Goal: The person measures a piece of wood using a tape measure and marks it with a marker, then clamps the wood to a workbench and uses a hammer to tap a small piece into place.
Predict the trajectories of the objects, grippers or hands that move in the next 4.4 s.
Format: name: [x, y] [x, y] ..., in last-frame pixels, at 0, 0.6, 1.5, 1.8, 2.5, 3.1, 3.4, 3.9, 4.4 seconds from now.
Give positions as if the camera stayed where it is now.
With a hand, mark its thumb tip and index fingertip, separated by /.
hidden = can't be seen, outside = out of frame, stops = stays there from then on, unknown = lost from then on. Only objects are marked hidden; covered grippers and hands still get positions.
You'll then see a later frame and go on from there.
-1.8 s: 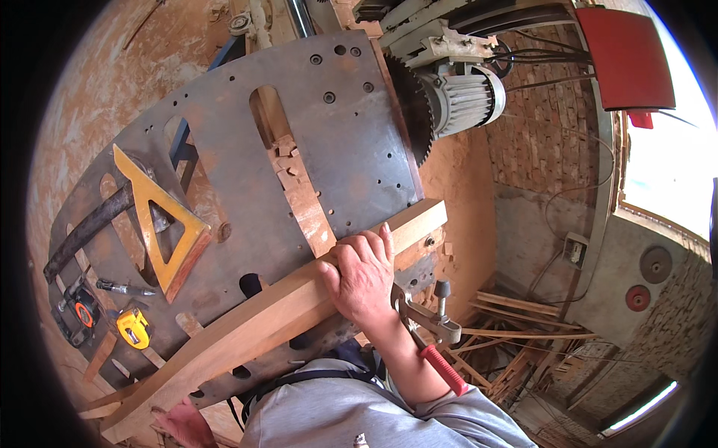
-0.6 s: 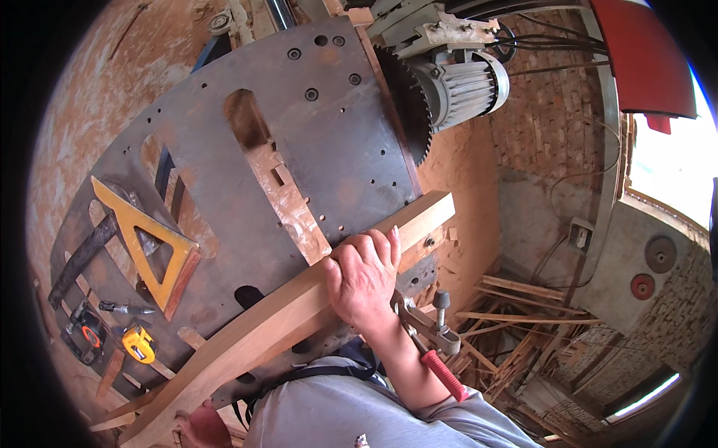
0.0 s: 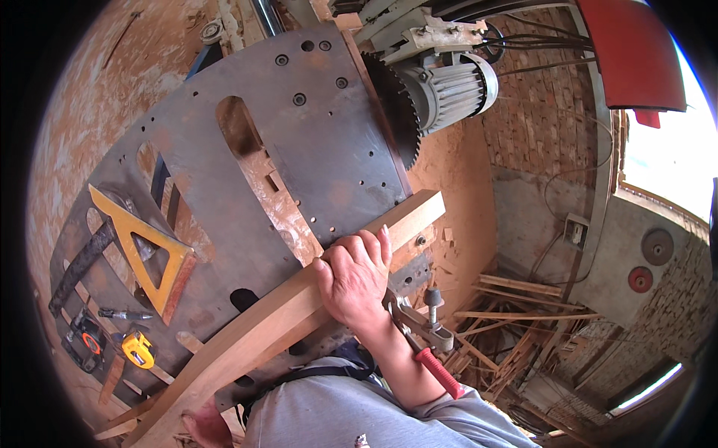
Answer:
curved wooden plank: [275, 314] [275, 309] [282, 306] [283, 305] stops

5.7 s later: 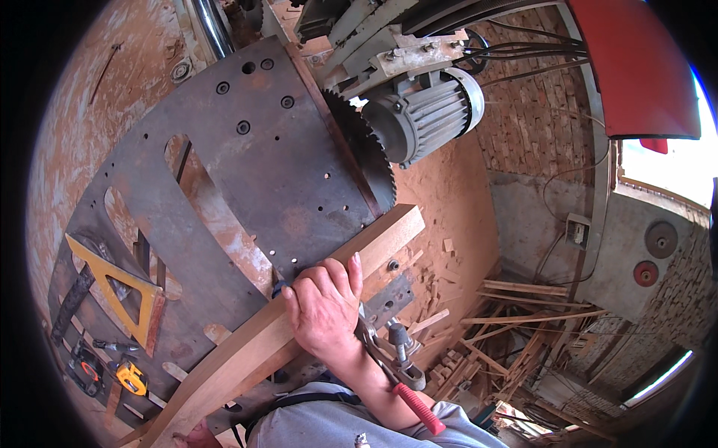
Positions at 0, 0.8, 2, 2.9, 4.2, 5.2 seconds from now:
curved wooden plank: [260, 339] [262, 337] [198, 390] [201, 400] [202, 401] [185, 366]
short reddish wood strip: [112, 403] [112, 403] [112, 403] [138, 415] [158, 408] [162, 419]
left hand: [198, 416]/[182, 431] [194, 416]/[190, 436] [188, 428]/[186, 420] [130, 429]/[119, 417] [150, 427]/[141, 416] [145, 413]/[136, 403]
right hand: [287, 290]/[296, 287] [288, 291]/[296, 287] [312, 249]/[325, 241] [337, 240]/[347, 234] [338, 247]/[348, 243] [313, 222]/[322, 208]

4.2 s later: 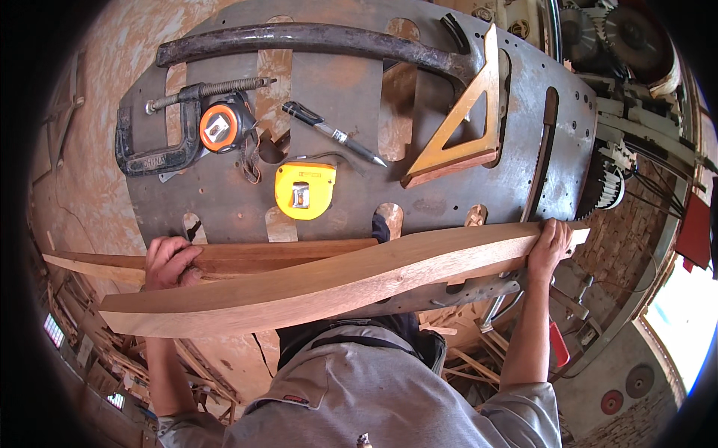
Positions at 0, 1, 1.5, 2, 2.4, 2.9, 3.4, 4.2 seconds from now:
curved wooden plank: [365, 276] [367, 227] [361, 205] [334, 232] [313, 289] stops
short reddish wood strip: [280, 254] [248, 270] [238, 258] hidden hidden hidden hidden [218, 290]
large dark metal C-clamp: [155, 159] [155, 159] [155, 159] [155, 159] [155, 159] [152, 159] [105, 186] [219, 386]
left hand: [193, 271]/[192, 250] [197, 249]/[194, 230] [204, 242]/[191, 218] [186, 271]/[173, 244] [131, 148]/[129, 141] [140, 117]/[137, 124] [92, 116]/[98, 121] [191, 348]/[182, 335]
right hand: [550, 222]/[546, 224] [544, 198]/[542, 193] [539, 195]/[543, 187] [532, 224]/[548, 210] [509, 257]/[533, 238] [444, 349]/[455, 339] [423, 347]/[432, 337] [275, 370]/[281, 352]

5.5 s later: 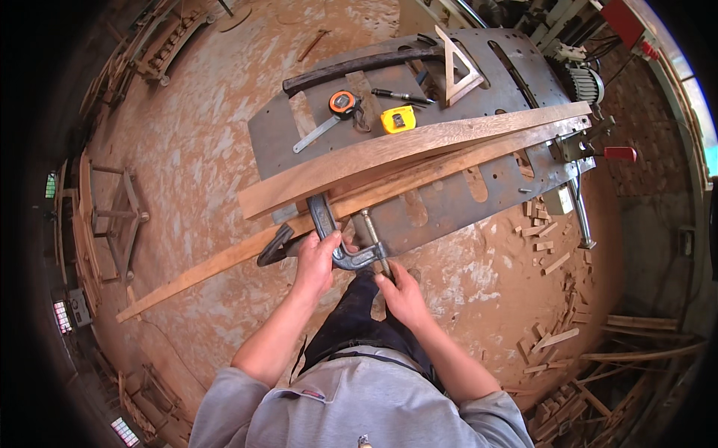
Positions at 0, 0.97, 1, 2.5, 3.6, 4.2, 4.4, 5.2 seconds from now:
curved wooden plank: [415, 143] [415, 143] [415, 143] [415, 143] [415, 143] [415, 143] [415, 143] [500, 125]
left hand: [337, 232]/[339, 229] [336, 234]/[339, 228] [335, 234]/[339, 227] [339, 244]/[343, 238] [351, 133]/[369, 104] [395, 130]/[416, 112] [398, 133]/[408, 103] [367, 191]/[366, 126]
right hand: [382, 274]/[381, 268] [374, 299]/[386, 298] [377, 297]/[387, 299] [429, 267]/[412, 279] [465, 321]/[458, 325] [446, 338]/[439, 340] [455, 330]/[447, 333] [522, 108]/[528, 105]

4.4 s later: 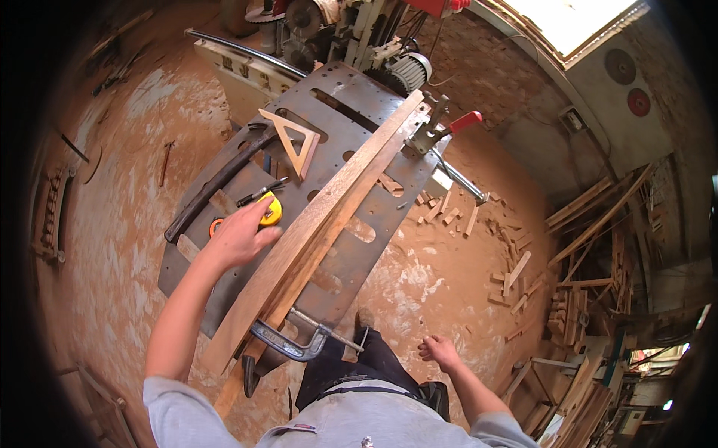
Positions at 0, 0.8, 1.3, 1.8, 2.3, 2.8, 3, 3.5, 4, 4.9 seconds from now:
curved wooden plank: [325, 203] [349, 173] [359, 159] [352, 179] [354, 175] [347, 187] [335, 203] [325, 199] stops
red-handled toggle clamp: [441, 130] [441, 130] [441, 130] [440, 126] [427, 149] [435, 147] [430, 145] [434, 140] [430, 137] [448, 139]
left hand: [277, 234]/[270, 201] [284, 296]/[251, 248] [373, 194]/[352, 154] [385, 180]/[361, 145] [382, 182]/[359, 146] [386, 178]/[360, 149] [387, 174]/[363, 144] [291, 177]/[275, 175] [298, 263]/[273, 259] [429, 375]/[412, 372]
right hand: [426, 337]/[421, 343] [363, 137]/[367, 130] [362, 136]/[366, 137] [453, 125]/[460, 116] [451, 167]/[455, 165] [447, 163]/[443, 166] [448, 161]/[443, 165] [452, 157]/[446, 161] [450, 148]/[443, 154] [470, 255]/[462, 253]

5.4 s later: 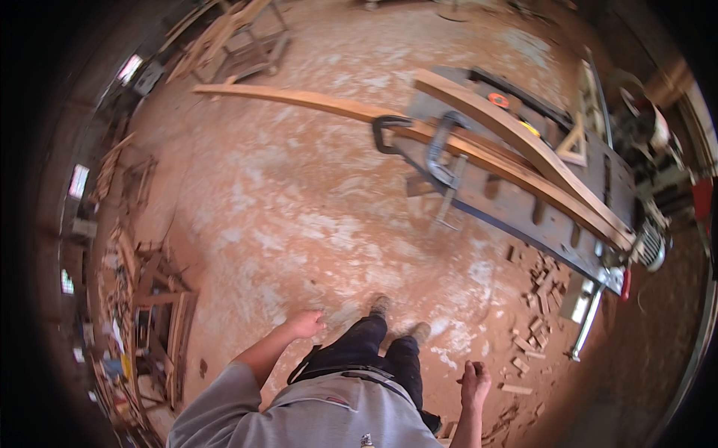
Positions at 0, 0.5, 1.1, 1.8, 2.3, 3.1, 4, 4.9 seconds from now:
left hand: [324, 327]/[321, 318] [262, 325]/[262, 322] [148, 215]/[149, 210] [141, 136]/[142, 134] [173, 101]/[176, 99] [234, 72]/[235, 73] [353, 18]/[356, 19] [383, 12]/[382, 15]
right hand: [469, 362]/[466, 367] [417, 314]/[417, 312] [273, 196]/[281, 197] [181, 119]/[184, 122] [202, 86]/[209, 83] [235, 85]/[239, 89] [326, 66]/[325, 73] [447, 59]/[452, 66]

